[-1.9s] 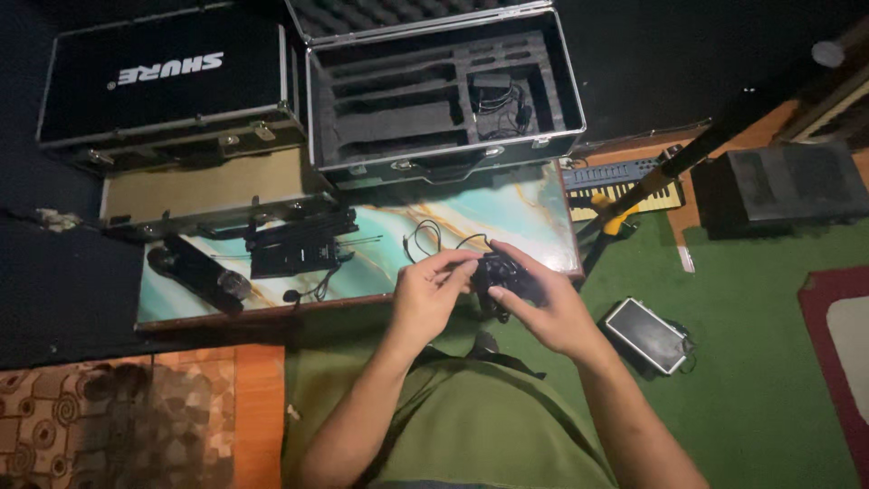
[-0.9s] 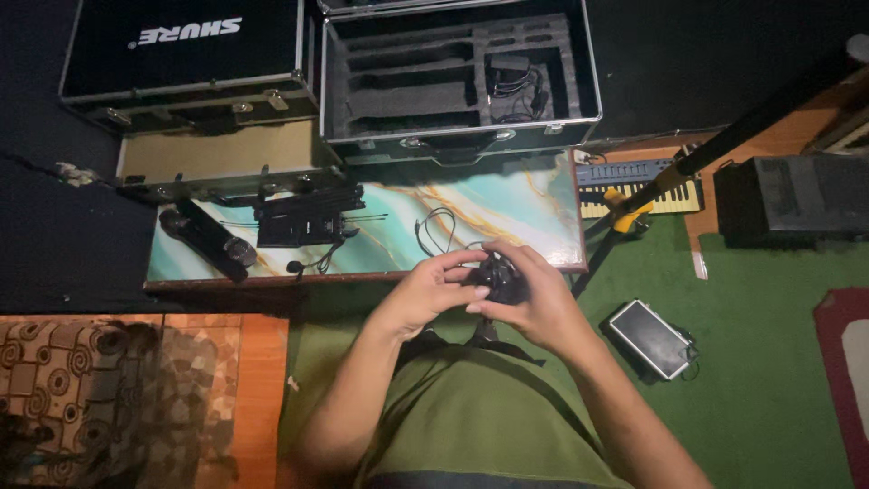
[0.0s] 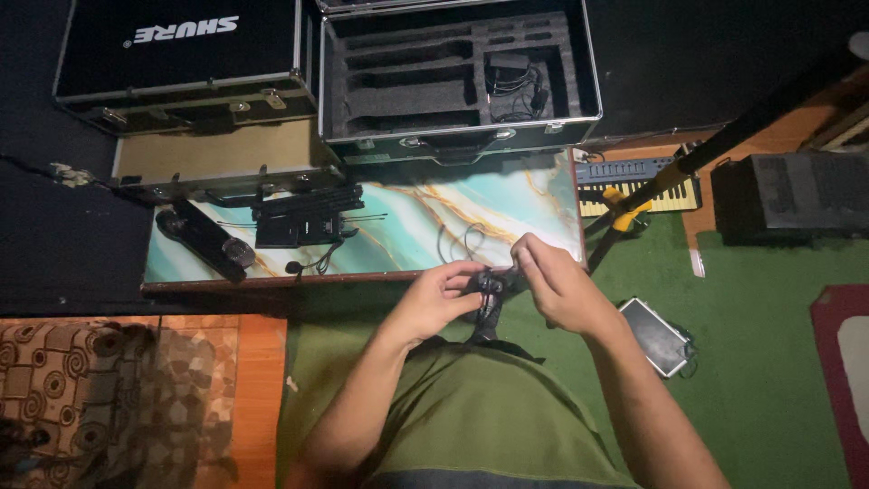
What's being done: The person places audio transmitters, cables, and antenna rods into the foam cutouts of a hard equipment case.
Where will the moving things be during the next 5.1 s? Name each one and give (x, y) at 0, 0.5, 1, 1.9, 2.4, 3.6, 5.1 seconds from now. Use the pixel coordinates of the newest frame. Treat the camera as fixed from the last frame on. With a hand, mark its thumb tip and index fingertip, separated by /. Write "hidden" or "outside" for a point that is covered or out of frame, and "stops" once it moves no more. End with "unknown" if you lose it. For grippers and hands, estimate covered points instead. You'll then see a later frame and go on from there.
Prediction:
black power adapter with cord: (490, 288) (481, 273) (495, 288) (465, 249) (510, 310) (507, 313) (457, 281)
left hand: (482, 301)/(489, 271) (478, 283)/(481, 252) (480, 307)/(490, 266) (463, 256)/(459, 218) (489, 322)/(502, 278) (490, 320)/(510, 282) (440, 287)/(458, 250)
right hand: (519, 256)/(521, 262) (487, 298)/(501, 306) (502, 242)/(497, 261) (508, 341)/(498, 318) (526, 255)/(520, 253) (551, 278)/(549, 272) (477, 274)/(481, 264)

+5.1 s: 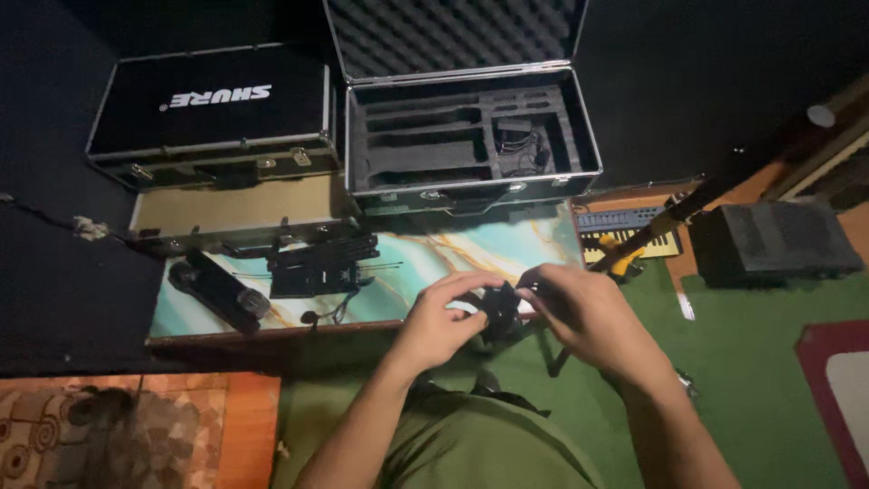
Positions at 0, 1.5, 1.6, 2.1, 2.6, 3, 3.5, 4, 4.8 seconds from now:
black power adapter with cord: (501, 310) (486, 245) (494, 238) (528, 186) (555, 134) (545, 131) stops
left hand: (482, 317)/(498, 282) (480, 249)/(477, 224) (487, 240)/(485, 216) (508, 190)/(511, 167) (525, 166)/(536, 145) (518, 165)/(515, 151) (518, 158)/(522, 144) (525, 161)/(533, 131) (516, 134)/(524, 122)
right hand: (523, 300)/(525, 291) (479, 263)/(500, 214) (488, 253)/(506, 208) (523, 186)/(541, 148) (548, 132)/(574, 104) (537, 131)/(562, 112) (535, 130)/(563, 108) (534, 127)/(560, 107) (549, 137)/(547, 120)

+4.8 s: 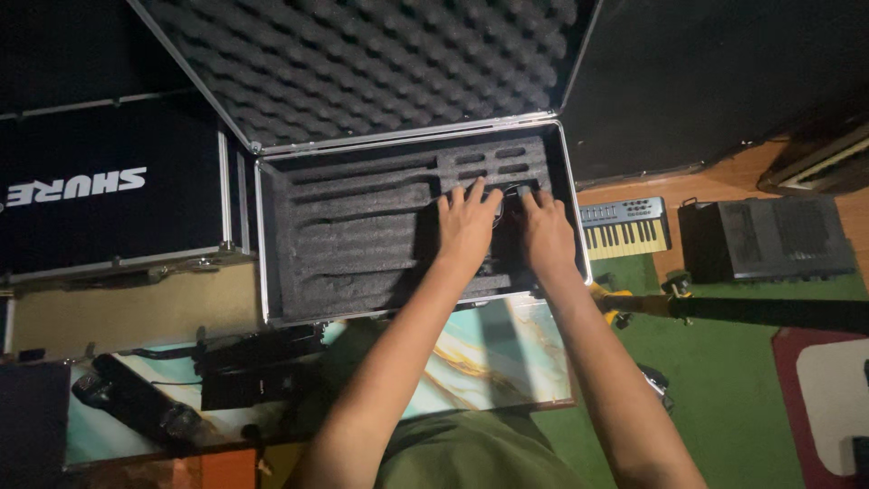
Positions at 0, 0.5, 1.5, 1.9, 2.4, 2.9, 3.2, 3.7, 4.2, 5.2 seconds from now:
left hand: (485, 213)/(495, 195) (494, 236)/(492, 198) (422, 347)/(427, 294) (416, 416)/(410, 346) outside outside outside outside outside (143, 446)/(130, 417)
right hand: (527, 218)/(526, 193) (533, 242)/(530, 218) (583, 334)/(585, 290) (604, 382)/(607, 329) (524, 459)/(512, 399) outside outside outside outside (210, 415)/(204, 373)

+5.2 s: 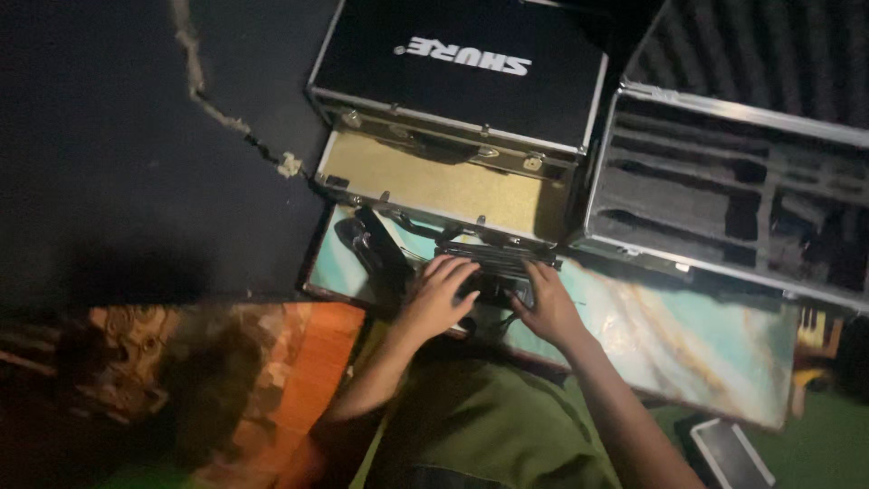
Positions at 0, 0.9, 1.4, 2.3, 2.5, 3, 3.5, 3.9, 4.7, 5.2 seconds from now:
black bodypack transmitter with lapel mic: (494, 291) (506, 302) (539, 274) (538, 269) (531, 263) (535, 266) (584, 281) (636, 290) (663, 296) (669, 293)
left hand: (472, 296)/(473, 267) (496, 321)/(510, 283) (524, 301)/(535, 245) (542, 302)/(530, 242) (540, 299)/(529, 252) (563, 303)/(548, 263) (604, 297)/(598, 265) (668, 300)/(661, 279) (701, 307)/(686, 276) (702, 299)/(692, 274)
right hand: (512, 298)/(526, 260) (518, 328)/(537, 292) (557, 315)/(596, 277) (552, 295)/(560, 275) (551, 300)/(552, 278) (561, 308)/(562, 287) (616, 315)/(614, 300) (671, 315)/(666, 294) (708, 313)/(697, 290) (705, 310)/(693, 286)

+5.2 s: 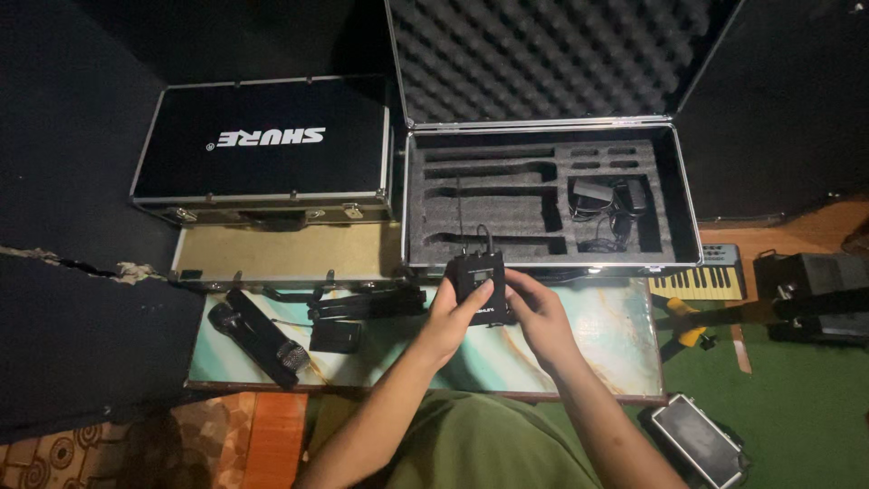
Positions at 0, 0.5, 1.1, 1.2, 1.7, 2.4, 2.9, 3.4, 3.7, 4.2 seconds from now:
black bodypack transmitter with lapel mic: (478, 287) (481, 288) (488, 270) (494, 267) (507, 254) (476, 202) (464, 204) stops
left hand: (487, 285)/(484, 265) (485, 290)/(490, 277) (497, 289)/(488, 247) (502, 286)/(493, 238) (486, 272)/(507, 218) (459, 202)/(464, 182) (436, 189)/(450, 182) (433, 187)/(437, 190) (433, 196)/(433, 203) (445, 186)/(435, 189)
right hand: (504, 293)/(496, 274) (492, 304)/(491, 277) (499, 289)/(501, 267) (501, 287)/(503, 264) (516, 264)/(521, 239) (504, 204)/(508, 199) (487, 208)/(496, 201) (501, 211)/(508, 187) (496, 220)/(499, 191) (483, 224)/(506, 186)

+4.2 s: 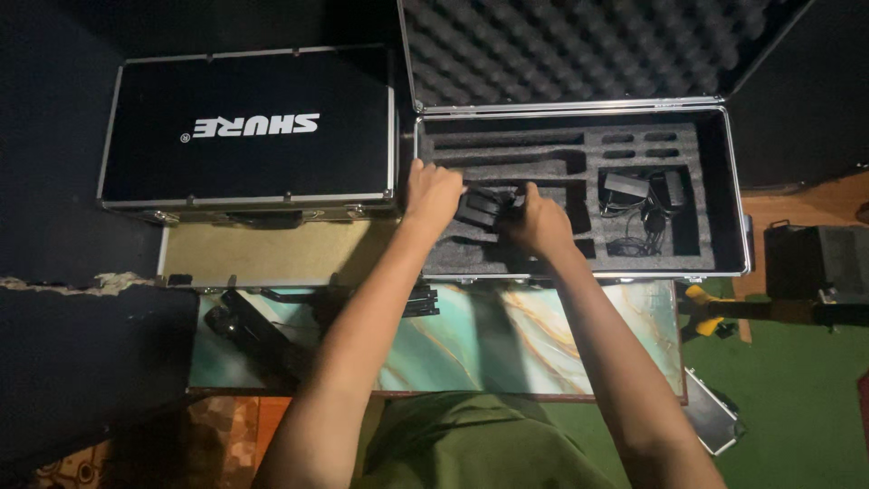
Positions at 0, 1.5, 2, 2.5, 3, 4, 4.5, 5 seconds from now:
left hand: (464, 187)/(453, 189) (447, 197)/(447, 204) (442, 210)/(442, 207) (442, 208)/(444, 205) (440, 210)/(441, 210) (437, 199)/(436, 194) (436, 190)/(435, 191) (433, 189)/(435, 190)
right hand: (506, 228)/(533, 186) (495, 226)/(511, 188) (489, 227)/(505, 191) (494, 226)/(505, 180) (490, 224)/(504, 184) (490, 228)/(494, 185) stops

